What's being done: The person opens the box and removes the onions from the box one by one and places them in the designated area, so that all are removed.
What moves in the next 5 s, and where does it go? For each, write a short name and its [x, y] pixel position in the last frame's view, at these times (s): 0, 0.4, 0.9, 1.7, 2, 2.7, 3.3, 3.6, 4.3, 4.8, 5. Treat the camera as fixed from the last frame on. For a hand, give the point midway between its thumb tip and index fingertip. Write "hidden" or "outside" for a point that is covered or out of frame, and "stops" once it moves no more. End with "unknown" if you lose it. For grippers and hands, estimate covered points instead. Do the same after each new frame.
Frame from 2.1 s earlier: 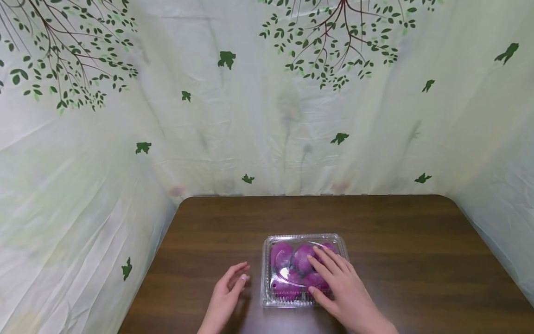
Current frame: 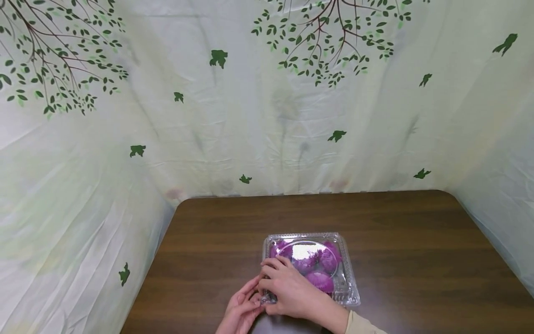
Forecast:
left hand: [253, 289] [253, 292] [254, 292] [254, 287] [258, 282] [266, 278] stops
right hand: [255, 301] [253, 302] [254, 302] [253, 298] [256, 298] [256, 300] [293, 288] [310, 283] [319, 279] [334, 275] [334, 276]

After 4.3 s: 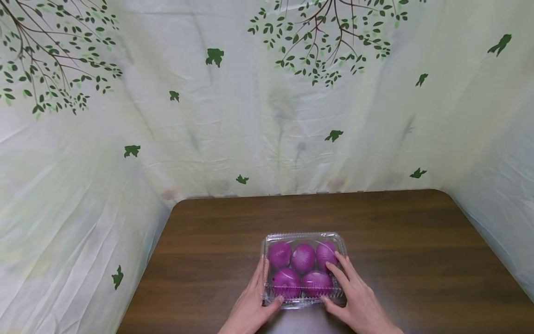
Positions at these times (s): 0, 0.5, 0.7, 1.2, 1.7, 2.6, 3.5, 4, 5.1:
clear plastic box's hinged lid: [305, 265] [304, 264] [303, 263] [305, 246] [302, 219] [295, 203] [297, 214] stops
right hand: [317, 280] [332, 275] [332, 276] [338, 250] [336, 208] [324, 202] [324, 215] [327, 217] [320, 254]

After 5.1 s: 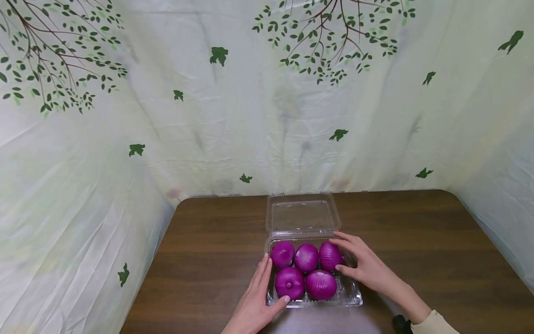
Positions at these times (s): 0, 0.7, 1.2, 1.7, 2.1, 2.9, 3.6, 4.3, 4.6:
purple onion: [330, 256] [331, 256] [331, 256] [331, 250] [338, 245] [357, 248] [369, 248] [372, 251] [372, 252]
right hand: [325, 254] [320, 258] [319, 257] [320, 252] [327, 247] [343, 247] [357, 246] stops

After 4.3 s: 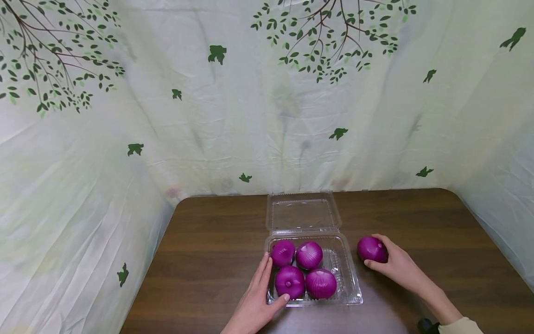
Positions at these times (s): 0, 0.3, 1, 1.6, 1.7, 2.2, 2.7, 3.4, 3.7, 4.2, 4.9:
wide purple onion: [320, 283] [320, 283] [320, 283] [320, 283] [320, 283] [320, 283] [320, 284] [320, 283] [321, 284] [322, 280] [338, 277]
right hand: [359, 248] [360, 248] [361, 248] [338, 261] [333, 264] [312, 273] [307, 279] [307, 281] [308, 280] [310, 278] [322, 271]

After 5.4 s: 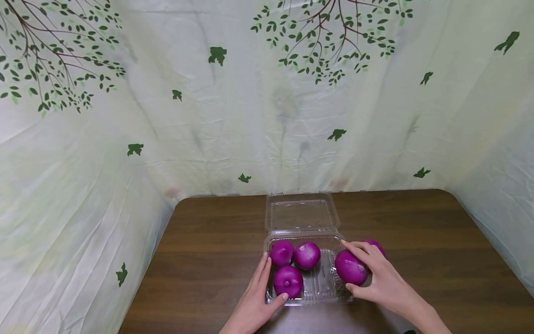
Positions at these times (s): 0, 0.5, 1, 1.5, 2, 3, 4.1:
wide purple onion: [351, 267] [373, 255] [390, 247] [403, 243] [408, 248] [404, 259] [402, 258]
right hand: [335, 264] [358, 255] [374, 247] [390, 245] [398, 248] [394, 257] [364, 249]

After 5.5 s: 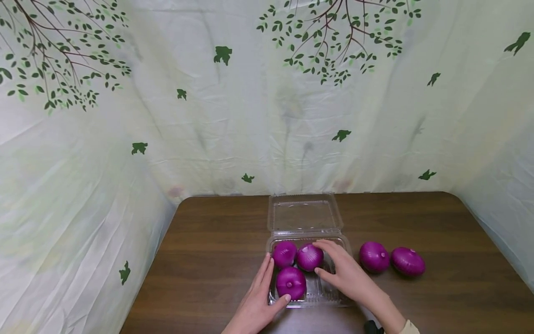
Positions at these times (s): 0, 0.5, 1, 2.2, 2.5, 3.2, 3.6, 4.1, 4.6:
purple onion with pale patch: [310, 257] [310, 258] [310, 262] [329, 263] [337, 263] [363, 259] [371, 260] [384, 259] [401, 255]
right hand: [306, 257] [299, 256] [299, 262] [318, 264] [324, 264] [350, 258] [357, 258] [371, 259] [387, 255]

